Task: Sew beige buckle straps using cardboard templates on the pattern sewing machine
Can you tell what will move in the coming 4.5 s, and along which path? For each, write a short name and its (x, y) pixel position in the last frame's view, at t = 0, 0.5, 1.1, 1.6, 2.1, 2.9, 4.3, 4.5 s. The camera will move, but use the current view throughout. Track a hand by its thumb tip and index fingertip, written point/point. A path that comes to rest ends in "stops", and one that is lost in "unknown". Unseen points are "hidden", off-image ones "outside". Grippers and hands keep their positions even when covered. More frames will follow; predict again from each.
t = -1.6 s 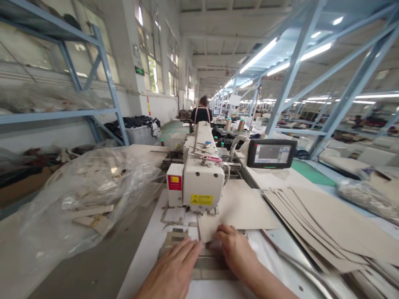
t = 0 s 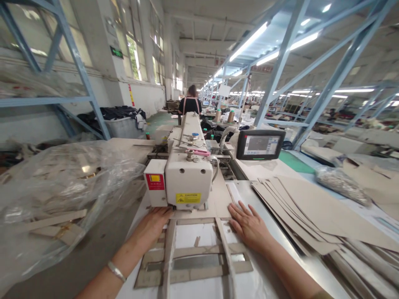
beige buckle strap: hidden hidden hidden hidden hidden hidden (71, 218) (76, 211)
left hand: (163, 224)/(177, 214) (159, 222)/(176, 213) (177, 235)/(178, 220) (163, 244)/(176, 222) (165, 237)/(176, 221) (157, 238)/(173, 220) (53, 226)/(69, 216) (67, 225)/(74, 220)
right hand: (231, 221)/(228, 207) (231, 225)/(225, 210) (223, 231)/(216, 216) (222, 229)/(215, 215) (221, 232)/(217, 216) (220, 226)/(219, 211) unknown

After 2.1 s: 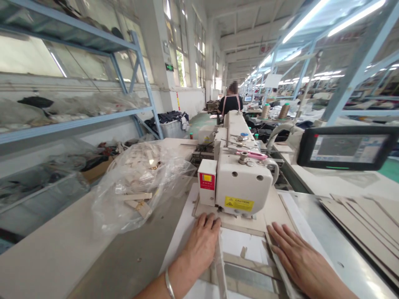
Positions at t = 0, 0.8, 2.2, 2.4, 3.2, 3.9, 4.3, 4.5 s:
beige bag panel with handle: (243, 221) (248, 217) (244, 217) (244, 218) (253, 212) (257, 210) (254, 212) (251, 213)
beige buckle strap: hidden hidden (144, 197) (147, 193) (246, 268) (246, 268) (248, 277) (244, 284)
left hand: (211, 234)/(220, 221) (202, 231)/(216, 219) (135, 200)/(143, 195) (142, 201)/(146, 199) (236, 247)/(251, 232) (230, 244)/(245, 228) (235, 246)/(247, 238) (235, 252)/(246, 236)

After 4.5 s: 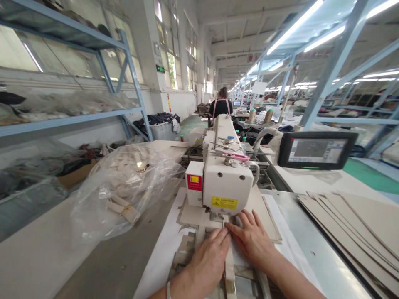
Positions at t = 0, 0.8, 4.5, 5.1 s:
beige bag panel with handle: (380, 226) (380, 226) (312, 262) (297, 244)
left hand: (222, 250)/(233, 235) (223, 252)/(231, 237) (255, 273)/(266, 268) (248, 278)/(248, 251)

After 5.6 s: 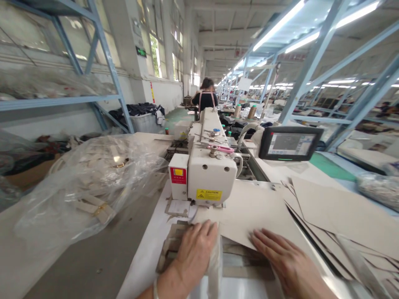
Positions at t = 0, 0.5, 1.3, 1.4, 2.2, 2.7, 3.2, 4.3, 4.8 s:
beige bag panel with handle: (248, 213) (214, 211) (216, 207) (217, 207) (215, 208) (214, 208) (214, 209) hidden hidden
beige buckle strap: hidden hidden hidden hidden hidden hidden hidden (103, 210) (88, 214)
left hand: (205, 238)/(217, 226) (196, 220)/(191, 203) (189, 224)/(190, 205) (189, 224)/(191, 206) (190, 226)/(187, 206) (175, 234)/(179, 211) (176, 234)/(185, 213) (112, 216)/(122, 213) (84, 215)/(92, 213)
right hand: (271, 255)/(248, 235) (235, 223)/(230, 207) (239, 227)/(233, 213) (238, 225)/(231, 213) (234, 228)/(231, 212) (235, 229)/(231, 214) (236, 231)/(233, 215) unknown

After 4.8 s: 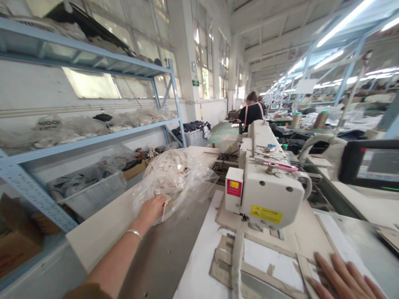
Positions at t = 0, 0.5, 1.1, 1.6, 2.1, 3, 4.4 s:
beige bag panel with handle: hidden (269, 233) (289, 231) (286, 227) (285, 230) (287, 228) (277, 229)
beige buckle strap: (165, 204) (180, 227) (267, 290) (276, 287) (277, 287) (273, 277) (264, 294)
left hand: (162, 205)/(166, 205) (186, 222)/(184, 216) (284, 292)/(287, 281) (290, 276)/(292, 267) (286, 278)/(287, 264) (285, 267)/(287, 255) (269, 290)/(274, 282)

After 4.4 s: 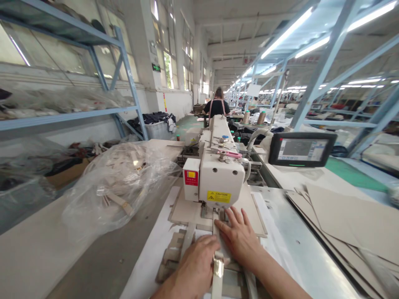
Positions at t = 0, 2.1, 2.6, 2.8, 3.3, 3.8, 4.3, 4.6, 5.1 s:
beige bag panel with handle: (358, 218) outside (369, 231) (323, 222) (227, 211) (227, 210) (228, 209) (224, 211) (226, 213)
right hand: (222, 232)/(216, 221) (365, 255)/(368, 246) (357, 252)/(351, 237) (293, 249)/(280, 235) (218, 259)/(206, 238) (257, 236)/(253, 218) (261, 230)/(260, 217) (257, 233)/(254, 214) (252, 237)/(248, 221)

